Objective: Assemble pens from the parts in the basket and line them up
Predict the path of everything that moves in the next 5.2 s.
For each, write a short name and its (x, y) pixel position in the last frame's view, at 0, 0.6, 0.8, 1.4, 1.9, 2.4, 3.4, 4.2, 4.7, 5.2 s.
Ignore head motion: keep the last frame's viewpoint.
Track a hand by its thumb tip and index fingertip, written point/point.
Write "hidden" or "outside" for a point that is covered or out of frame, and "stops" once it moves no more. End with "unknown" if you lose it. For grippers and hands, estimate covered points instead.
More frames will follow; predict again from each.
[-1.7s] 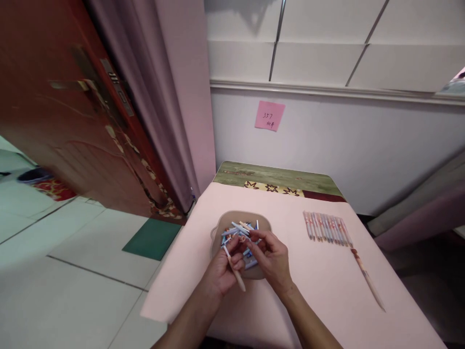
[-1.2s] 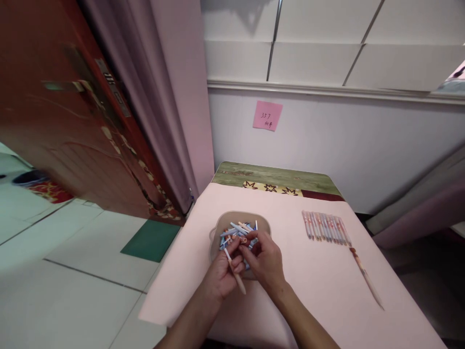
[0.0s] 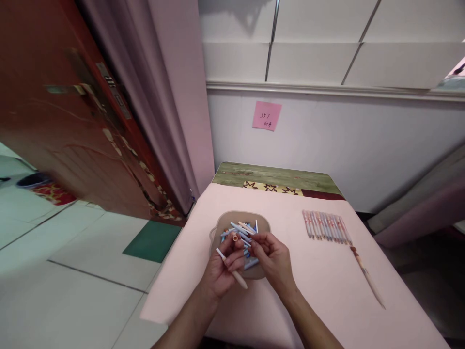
pale pink pen barrel with white refill: (232, 269) (236, 267) (238, 269) (239, 269) (240, 267) (240, 269) (241, 270) (230, 260) stops
pink and orange patterned pen top tube: (235, 238) (240, 237) (243, 239) (249, 238) (251, 238) (256, 235) (251, 237) (242, 240) stops
left hand: (233, 235)/(237, 238) (237, 235)/(240, 238) (242, 237)/(244, 239) (246, 239)/(247, 238) (247, 237)/(248, 238) (247, 238)/(248, 240) (253, 244)/(250, 235) (243, 237)/(236, 235) (244, 235)/(237, 233) (245, 235)/(243, 235)
right hand: (252, 243)/(252, 241) (252, 243)/(250, 242) (250, 243)/(249, 234) (257, 237)/(255, 234) (257, 236)/(257, 236) (254, 238)/(254, 234) (256, 233)/(255, 233) (248, 241)/(245, 240) (248, 240)/(244, 246) unknown

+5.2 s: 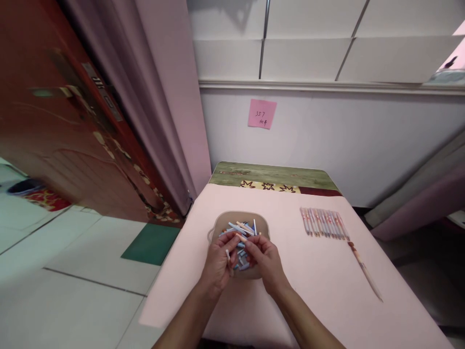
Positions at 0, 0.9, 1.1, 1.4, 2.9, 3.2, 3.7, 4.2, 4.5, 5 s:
pale pink pen barrel with white refill: (230, 262) (232, 256) (232, 255) (226, 253) (209, 273) (212, 272) (219, 272) (224, 275) (227, 277) (232, 282)
pink and orange patterned pen top tube: (240, 238) (236, 236) (239, 237) (234, 229) (217, 240) (221, 242) (227, 241) (236, 249) stops
left hand: (242, 236)/(240, 236) (245, 238)/(240, 236) (245, 238)/(240, 236) (239, 233)/(236, 230) (215, 242)/(220, 235) (217, 241)/(224, 234) (225, 241)/(231, 236) (238, 251)/(234, 237) (243, 255)/(238, 245) (240, 254)/(235, 248)

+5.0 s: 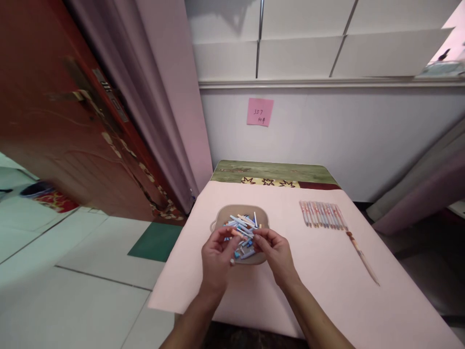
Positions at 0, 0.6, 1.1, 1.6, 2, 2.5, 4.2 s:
pale pink pen barrel with white refill: (232, 262) (231, 268) (232, 268) (233, 269) (228, 262) (209, 249) (208, 251)
pink and orange patterned pen top tube: (238, 235) (239, 239) (239, 240) (240, 240) (234, 233) (214, 222) (212, 223)
left hand: (239, 237)/(235, 233) (232, 238)/(234, 237) (237, 238)/(237, 239) (237, 239)/(238, 239) (229, 233)/(232, 231) (211, 224)/(215, 220) (209, 225)/(212, 223)
right hand: (255, 236)/(254, 234) (250, 245)/(248, 243) (248, 243)/(245, 243) (244, 244)/(241, 235) (245, 235)/(243, 227) (245, 240)/(242, 242) unknown

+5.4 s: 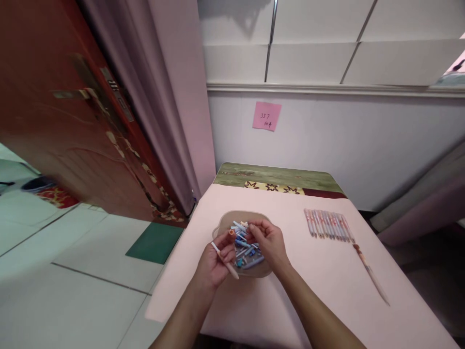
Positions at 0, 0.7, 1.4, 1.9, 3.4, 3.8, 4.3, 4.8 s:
pale pink pen barrel with white refill: (226, 262) (234, 265) (236, 267) (236, 266) (222, 258) (215, 259) stops
pink and orange patterned pen top tube: (232, 233) (241, 237) (242, 238) (243, 237) (231, 230) (222, 229) stops
left hand: (228, 233)/(230, 232) (238, 236)/(239, 235) (241, 236)/(239, 237) (241, 236)/(240, 236) (226, 229)/(228, 228) (217, 230)/(218, 230) stops
right hand: (249, 227)/(248, 226) (251, 238)/(244, 234) (250, 243)/(243, 233) (252, 242)/(246, 234) (257, 247)/(253, 246) (246, 252)/(243, 255) (245, 248)/(242, 251) unknown

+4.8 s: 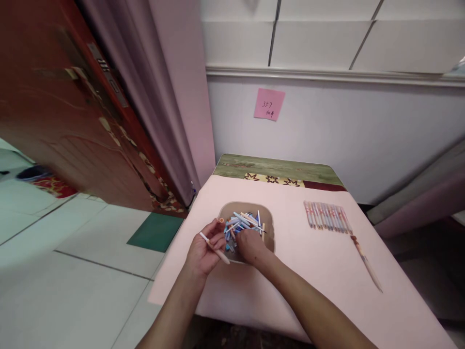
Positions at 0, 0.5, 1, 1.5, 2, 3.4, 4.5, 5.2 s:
pale pink pen barrel with white refill: (215, 248) (217, 248) (219, 248) (219, 248) (221, 250) (236, 253) (264, 245) (266, 245)
pink and orange patterned pen top tube: (221, 221) (223, 221) (226, 221) (226, 221) (229, 222) (240, 225) stops
left hand: (217, 222)/(218, 221) (218, 222)/(220, 222) (221, 221)/(223, 221) (222, 221)/(224, 221) (224, 223)/(226, 223) (236, 225)/(237, 225) (237, 226)/(238, 223) (248, 228)/(245, 228)

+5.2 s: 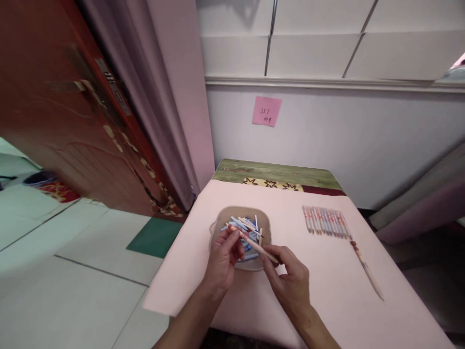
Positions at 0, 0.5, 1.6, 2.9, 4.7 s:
pale pink pen barrel with white refill: (259, 249) (267, 251) (284, 264) (280, 263) (287, 255)
pink and orange patterned pen top tube: (235, 231) (243, 233) (261, 241) (262, 239) (280, 226)
left hand: (241, 233)/(240, 232) (251, 236)/(248, 235) (271, 245)/(269, 242) (273, 246)/(271, 247) (252, 223)/(255, 228)
right hand: (266, 257)/(264, 252) (273, 261)/(271, 254) (285, 270)/(283, 271) (277, 268)/(277, 267) (287, 245)/(279, 247)

